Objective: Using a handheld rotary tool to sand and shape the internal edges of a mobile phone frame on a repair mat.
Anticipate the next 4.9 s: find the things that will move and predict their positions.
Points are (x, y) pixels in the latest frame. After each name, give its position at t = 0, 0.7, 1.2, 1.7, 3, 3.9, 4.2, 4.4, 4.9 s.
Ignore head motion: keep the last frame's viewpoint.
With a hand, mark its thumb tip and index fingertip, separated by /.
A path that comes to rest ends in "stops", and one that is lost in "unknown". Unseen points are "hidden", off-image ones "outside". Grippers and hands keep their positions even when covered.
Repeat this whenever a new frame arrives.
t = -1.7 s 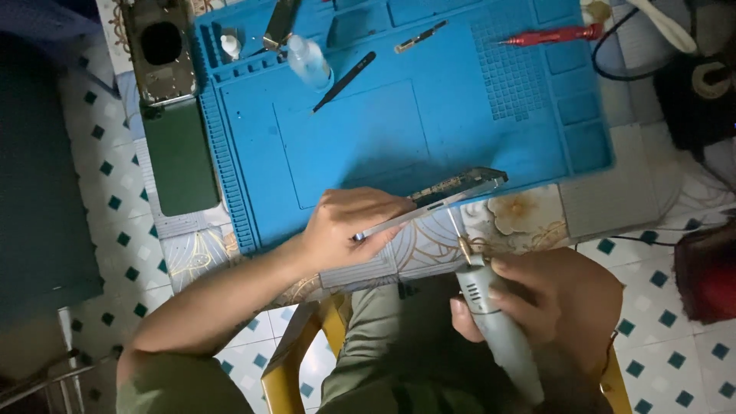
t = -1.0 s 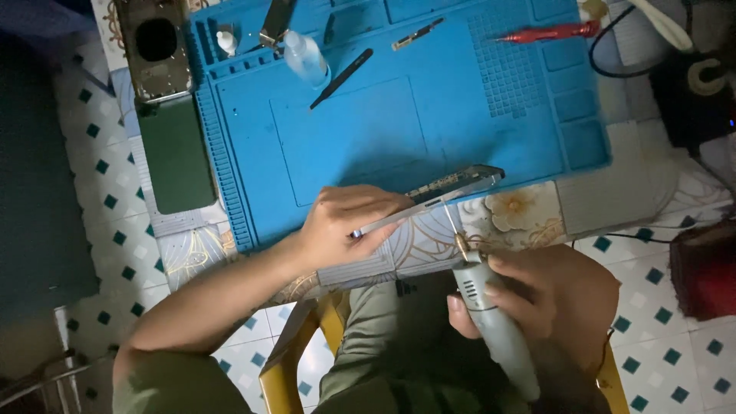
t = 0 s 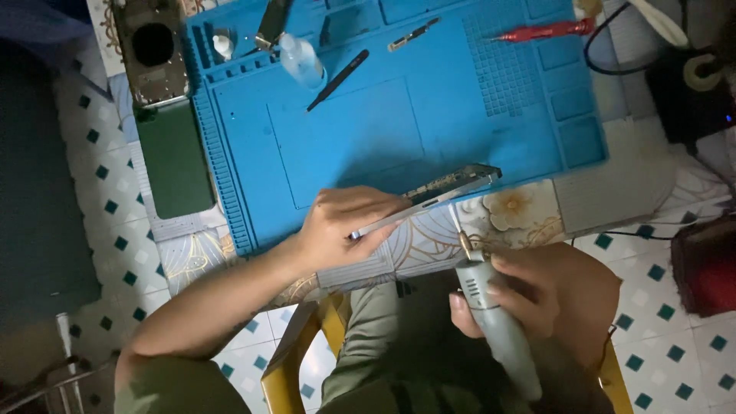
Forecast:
right hand: (459, 293)/(463, 294) (461, 292)/(485, 291) (468, 289)/(468, 295) (461, 296)/(483, 291) (469, 294)/(465, 300) (476, 285)/(479, 293) (470, 284)/(471, 289) (460, 293)/(458, 301) (465, 293)/(476, 296)

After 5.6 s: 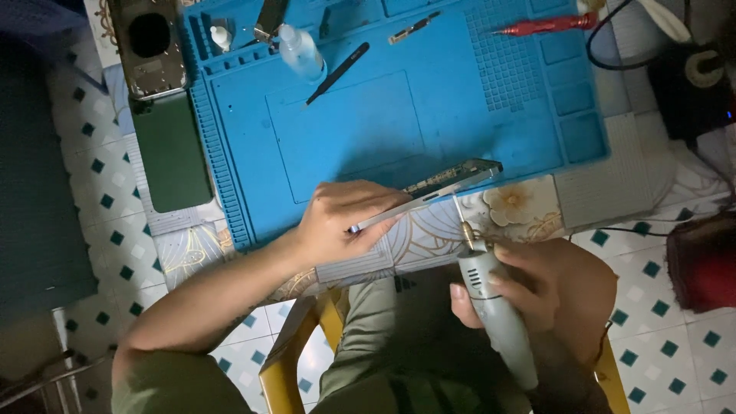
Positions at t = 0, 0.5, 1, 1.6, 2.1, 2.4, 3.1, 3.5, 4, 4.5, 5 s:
right hand: (460, 287)/(457, 293) (460, 287)/(458, 296) (456, 284)/(457, 296) (469, 277)/(452, 284) (462, 281)/(457, 289) (462, 277)/(483, 279) (455, 280)/(458, 292) (456, 285)/(452, 291) (455, 278)/(453, 291) (453, 282)/(454, 290) (479, 307)/(487, 296)

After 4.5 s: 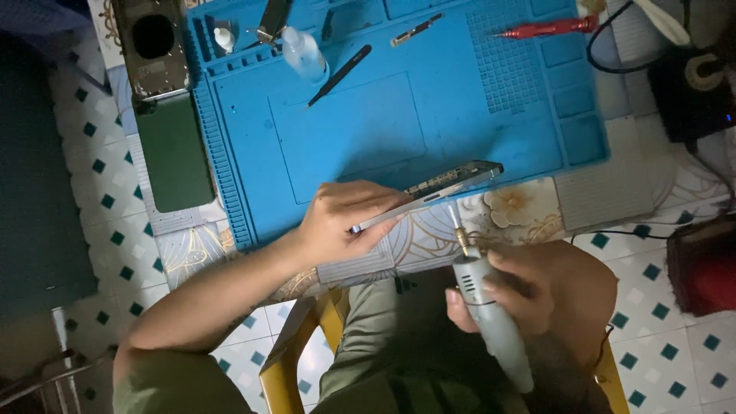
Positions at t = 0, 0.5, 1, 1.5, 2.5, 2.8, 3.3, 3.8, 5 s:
right hand: (455, 282)/(456, 291) (481, 308)/(488, 297) (464, 294)/(495, 290) (465, 299)/(483, 293) (457, 293)/(480, 295) (462, 295)/(467, 294) (464, 293)/(495, 288) (465, 298)/(469, 299) (466, 295)/(466, 299)

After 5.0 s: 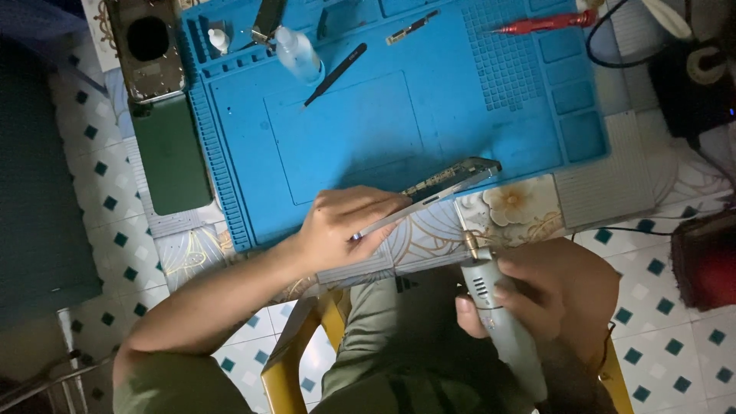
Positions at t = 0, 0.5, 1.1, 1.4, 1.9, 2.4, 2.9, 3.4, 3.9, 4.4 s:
right hand: (464, 296)/(465, 300) (465, 298)/(485, 296) (462, 300)/(458, 305) (460, 299)/(482, 297) (460, 299)/(486, 296) (457, 298)/(487, 291) (469, 293)/(500, 294) (466, 299)/(463, 301) (462, 297)/(476, 296) (464, 296)/(471, 296)

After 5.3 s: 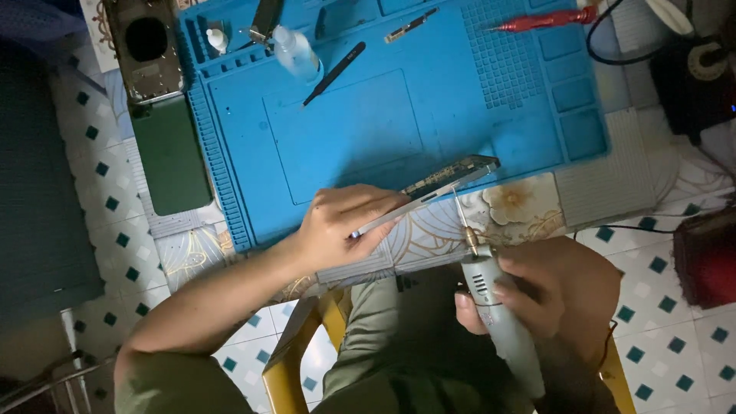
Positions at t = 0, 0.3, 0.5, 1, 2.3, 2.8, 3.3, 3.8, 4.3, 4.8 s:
gray handheld rotary tool: (499, 310) (500, 311) (499, 311) (498, 313) (508, 309) (511, 324) (515, 312) (513, 314) (506, 306) (500, 310)
right hand: (464, 293)/(468, 297) (463, 289)/(475, 294) (465, 294)/(480, 293) (462, 293)/(481, 291) (506, 292)/(496, 302) (479, 314)/(470, 283) (506, 286)/(503, 276) (502, 304)/(496, 293) (499, 288)/(488, 303) (501, 273)/(488, 286)

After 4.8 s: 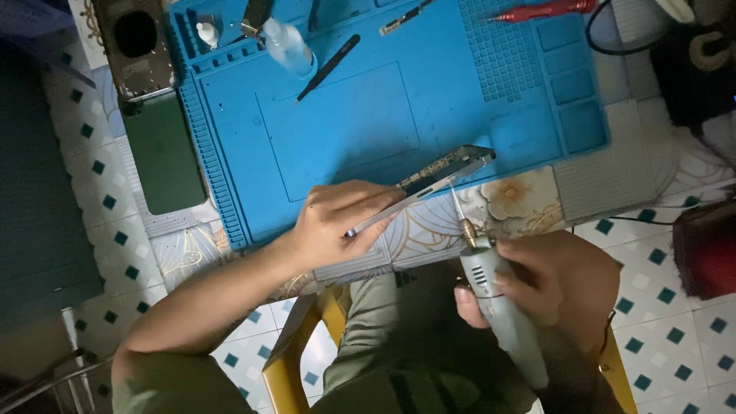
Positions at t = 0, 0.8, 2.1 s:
right hand: (500, 266)/(487, 279) (492, 271)/(471, 283) (460, 283)/(474, 287)

